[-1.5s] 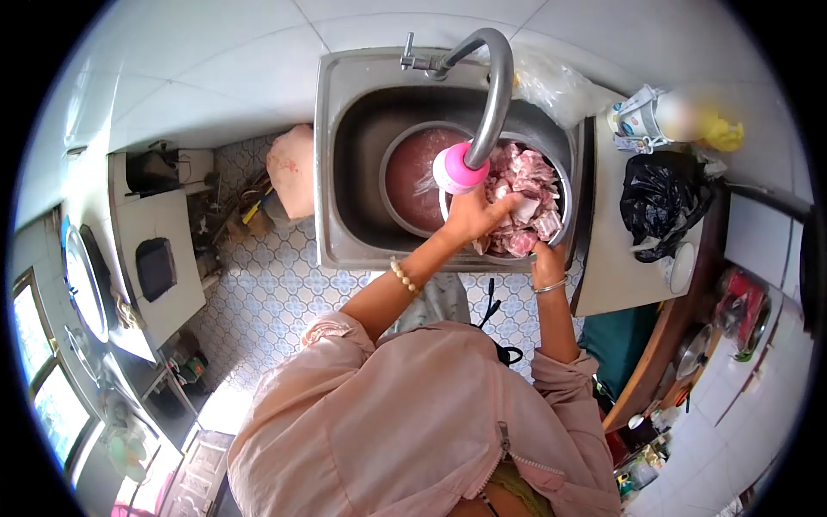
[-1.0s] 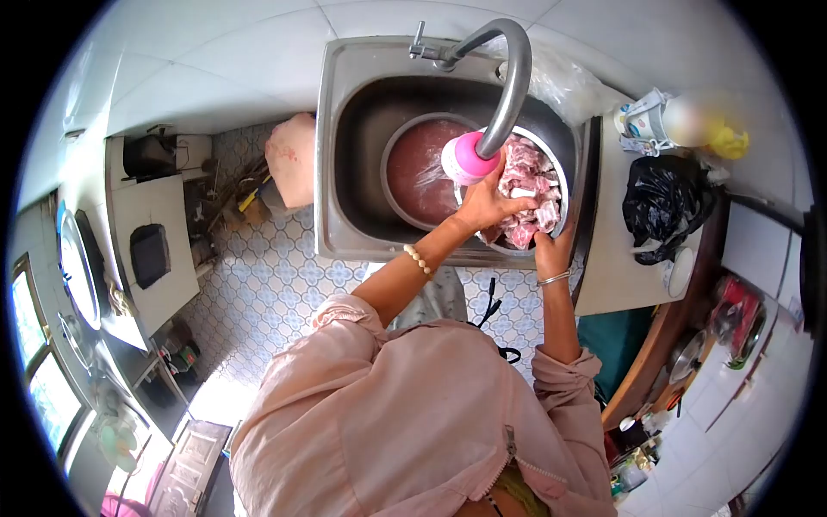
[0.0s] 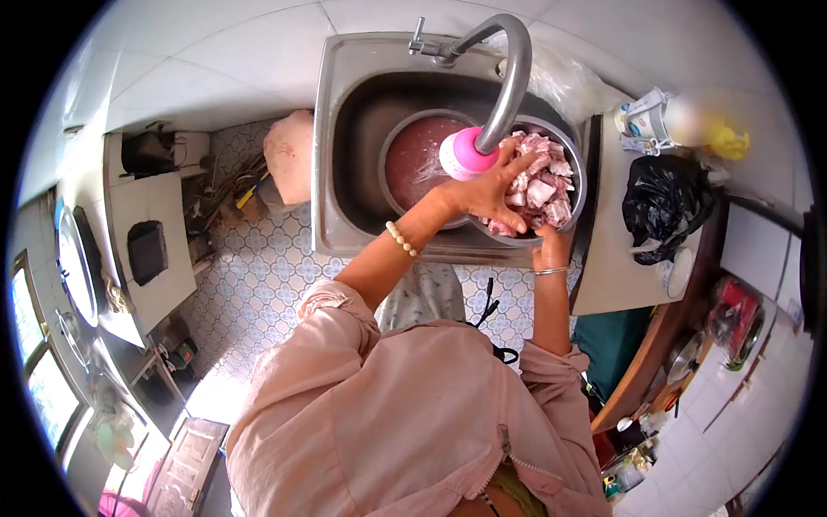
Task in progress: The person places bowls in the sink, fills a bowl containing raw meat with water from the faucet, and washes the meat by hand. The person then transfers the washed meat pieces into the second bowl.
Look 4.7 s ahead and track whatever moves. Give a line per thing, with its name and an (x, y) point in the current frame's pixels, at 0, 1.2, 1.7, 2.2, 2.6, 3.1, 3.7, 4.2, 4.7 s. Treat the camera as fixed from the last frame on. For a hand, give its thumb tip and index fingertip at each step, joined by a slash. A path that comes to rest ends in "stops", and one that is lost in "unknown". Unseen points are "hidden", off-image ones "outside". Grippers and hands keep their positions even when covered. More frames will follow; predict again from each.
metal bowl of raw meat pieces: (523, 181) (517, 174) (463, 183) (424, 173) (456, 195) (442, 163) (451, 194) (444, 177) (422, 172)
left hand: (523, 232)/(540, 154) (522, 218)/(506, 149) (474, 200)/(483, 149) (408, 167)/(411, 150) (421, 169)/(419, 171) (460, 165)/(462, 153) (408, 165)/(414, 152) (395, 198)/(407, 176) (383, 214)/(385, 201)
right hand: (539, 228)/(552, 198) (535, 211)/(568, 186) (492, 224)/(485, 203) (461, 206)/(456, 185) (491, 222)/(488, 204) (474, 196)/(471, 176) (489, 220)/(483, 207) (509, 188)/(499, 170) (451, 220)/(444, 214)

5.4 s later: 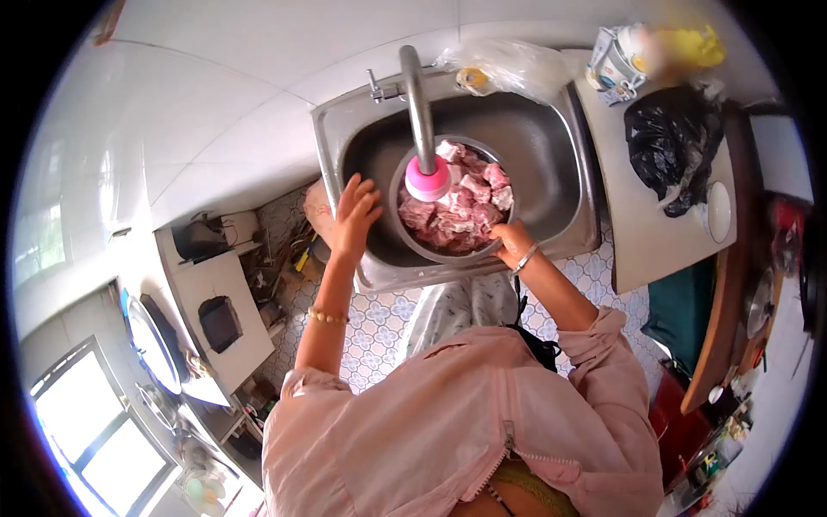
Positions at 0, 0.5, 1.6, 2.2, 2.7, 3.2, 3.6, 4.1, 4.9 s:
metal bowl of raw meat pieces: (452, 200) (464, 198) (475, 208) (498, 195) (496, 194) (499, 193) (494, 183) (491, 182) (486, 179)
left hand: (365, 195)/(357, 178) (377, 81)/(370, 68) (500, 223)/(477, 164) (508, 210)/(482, 147) (515, 227)/(484, 155) (514, 219)/(483, 166) (511, 212)/(467, 152) stops
right hand: (488, 231)/(486, 219) (502, 229)/(501, 216) (512, 231)/(504, 208) (532, 225)/(530, 197) (530, 215)/(529, 184) (531, 210)/(541, 164) (525, 204)/(534, 156) unknown

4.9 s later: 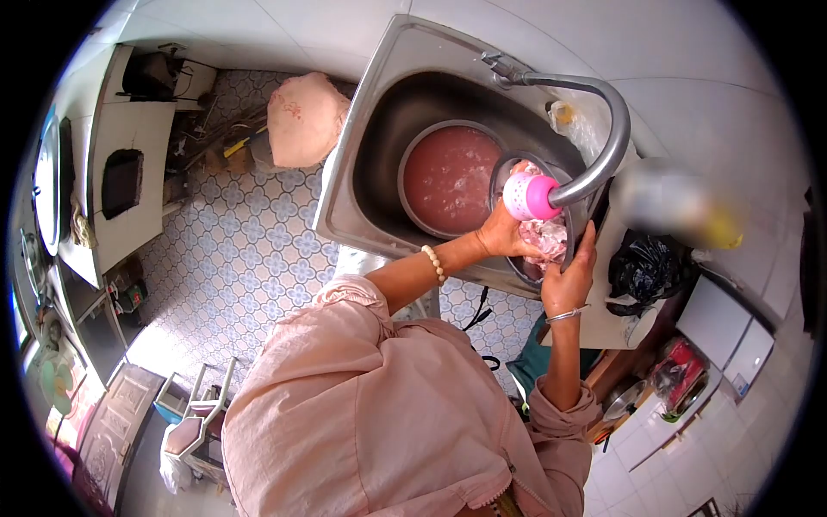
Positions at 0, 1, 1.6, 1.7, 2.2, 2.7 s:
metal bowl of raw meat pieces: (538, 215) (531, 219) (556, 270) (575, 298) (592, 328) (630, 337)
left hand: (550, 262)/(553, 195) (552, 256)/(560, 195) (478, 211)/(492, 189) (450, 200)/(459, 174) (423, 160)/(421, 135) (408, 148)/(404, 142)
right hand: (560, 258)/(592, 222) (554, 258)/(574, 229) (551, 318)/(560, 293) (562, 341)/(575, 319) (569, 357)/(574, 347) (566, 319)/(564, 300)

